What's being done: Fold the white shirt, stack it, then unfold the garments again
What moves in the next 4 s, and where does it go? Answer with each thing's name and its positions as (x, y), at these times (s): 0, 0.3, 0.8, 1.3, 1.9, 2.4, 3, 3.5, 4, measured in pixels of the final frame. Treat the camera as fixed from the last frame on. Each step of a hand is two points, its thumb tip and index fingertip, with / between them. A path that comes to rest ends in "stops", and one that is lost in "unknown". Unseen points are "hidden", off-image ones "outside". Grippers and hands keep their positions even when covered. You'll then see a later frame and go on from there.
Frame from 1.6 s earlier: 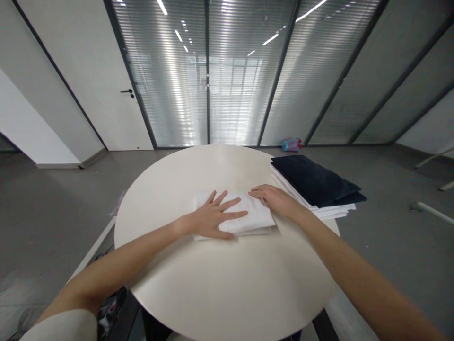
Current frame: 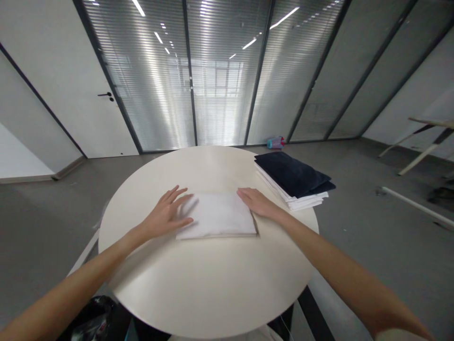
white shirt: (216, 215) (217, 219) (268, 156) (291, 169) (272, 167) (226, 153) (233, 147) stops
navy garment: (293, 174) (293, 174) (293, 174) (293, 174) (287, 191) (236, 170) (241, 163) stops
stack of folded white garments: (299, 202) (299, 202) (299, 202) (299, 202) (283, 201) (237, 179) (242, 171) stops
left hand: (192, 221)/(195, 198) (203, 234)/(223, 231) (247, 157)/(256, 158) (279, 169)/(284, 161) (258, 160)/(243, 156) unknown
right hand: (235, 194)/(233, 197) (235, 201)/(238, 200) (304, 147)/(299, 148) (313, 167)/(318, 173) (296, 168)/(289, 176) (245, 151)/(243, 159) (257, 150)/(254, 145) (224, 246)/(209, 218) unknown

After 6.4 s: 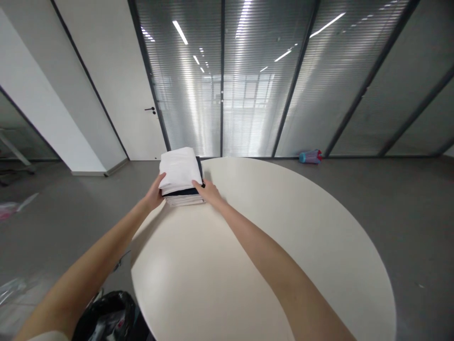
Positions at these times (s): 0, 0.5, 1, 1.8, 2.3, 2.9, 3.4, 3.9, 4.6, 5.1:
white shirt: (179, 170) (172, 169) (171, 169) (234, 195) (242, 202) (259, 212) (260, 214) (257, 220) (221, 263) (228, 276)
navy garment: (184, 191) (177, 176) stops
left hand: (167, 175)/(173, 174) (151, 171)/(165, 173) (149, 174)/(163, 177) (211, 187)/(215, 178) (223, 206)/(227, 195) (229, 210)/(230, 197) (232, 219)/(228, 199) (221, 244)/(223, 239) (204, 251)/(205, 240) (189, 201)/(189, 204)
right hand: (189, 182)/(196, 183) (175, 186)/(176, 169) (169, 188)/(173, 172) (245, 210)/(242, 202) (259, 198)/(260, 207) (285, 194)/(282, 195) (271, 203)/(266, 202) (278, 204)/(276, 202) (268, 234)/(264, 232) (331, 278)/(330, 275)

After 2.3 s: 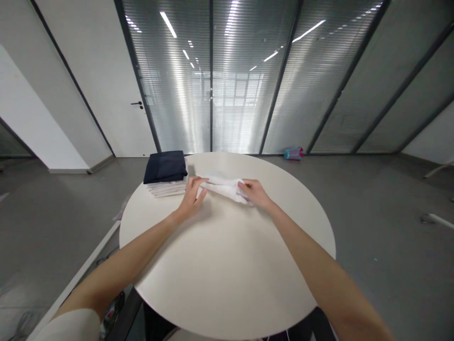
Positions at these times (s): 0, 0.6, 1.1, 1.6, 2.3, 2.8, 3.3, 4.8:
white shirt: (224, 188) (239, 196) (241, 199) (237, 203) (205, 238) (210, 246) (215, 248) (221, 208)
left hand: (206, 190)/(210, 181) (212, 194)/(213, 183) (215, 203)/(212, 186) (202, 221)/(205, 217) (187, 225)/(189, 219) (175, 186)/(175, 189) (210, 229)/(216, 219) (236, 115)/(241, 116)
right hand: (237, 182)/(239, 192) (261, 180)/(259, 181) (250, 189)/(246, 189) (256, 190)/(255, 188) (244, 213)/(242, 212) (287, 238)/(289, 238) (233, 212)/(235, 201) (229, 200)/(226, 185)

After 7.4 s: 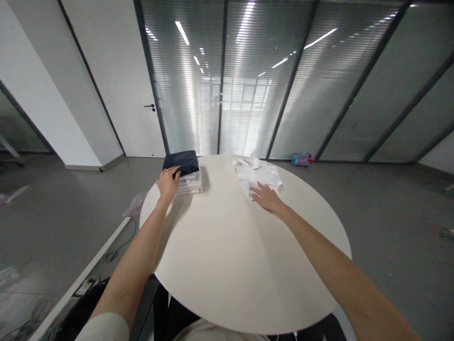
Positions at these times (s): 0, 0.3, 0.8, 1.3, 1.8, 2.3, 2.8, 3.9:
navy garment: (181, 162) (180, 162) (181, 164) (170, 154) (236, 231) (237, 234) (260, 236) (232, 257)
left hand: (178, 172)/(180, 167) (171, 169)/(172, 164) (180, 180)/(182, 168) (154, 169)/(155, 157) (235, 268)/(243, 246) (222, 242)/(220, 233) (232, 277)/(240, 265) (161, 266)/(162, 264)
right hand: (252, 195)/(250, 189) (253, 194)/(252, 188) (254, 195)/(252, 188) (253, 195)/(252, 188) (252, 200)/(250, 202) (241, 247)/(244, 250) (319, 258)/(318, 259) (319, 249)/(313, 236)

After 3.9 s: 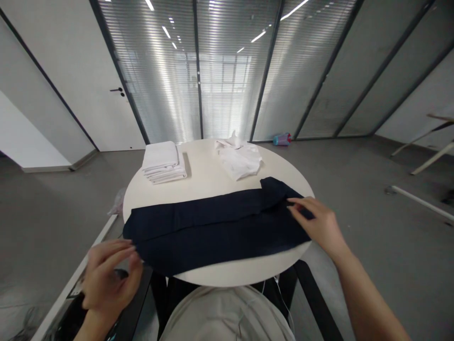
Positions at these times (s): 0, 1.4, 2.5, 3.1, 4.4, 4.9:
navy garment: (216, 228) (221, 236) (243, 216) (242, 139) (242, 156) (242, 156)
left hand: (148, 248)/(149, 245) (221, 247)/(215, 200) (243, 212)/(233, 164) (217, 177)/(215, 151) (179, 167)/(177, 156) (167, 167)/(165, 163)
right hand: (291, 211)/(286, 201) (242, 177)/(254, 139) (232, 179)/(238, 164) (249, 149)/(256, 137) (222, 193)/(219, 192) (222, 194)/(219, 193)

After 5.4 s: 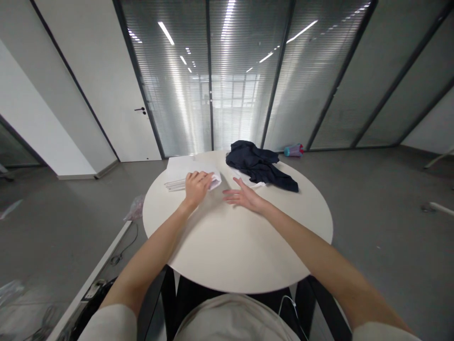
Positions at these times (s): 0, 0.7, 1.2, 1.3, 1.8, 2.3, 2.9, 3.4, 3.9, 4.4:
white shirt: (202, 173) (228, 201) (240, 196) (241, 195) (247, 199) (247, 196) (246, 204) (244, 200) (245, 206) (245, 204)
left hand: (212, 179)/(214, 176) (218, 186)/(209, 199) (241, 208)/(251, 203) (246, 218)/(255, 208) (243, 218)/(245, 214) (195, 182)/(196, 178) (229, 207)/(230, 208) (227, 204)/(229, 198) (233, 222)/(236, 222) (232, 218)/(234, 208)
right hand: (236, 180)/(229, 181) (237, 192)/(237, 193) (257, 173)/(256, 163) (259, 178)/(260, 164) (251, 183)/(249, 178) (307, 175)/(304, 162) (254, 190)/(252, 189) (248, 186)/(252, 165) (251, 187)/(246, 172) (249, 201)/(248, 202)

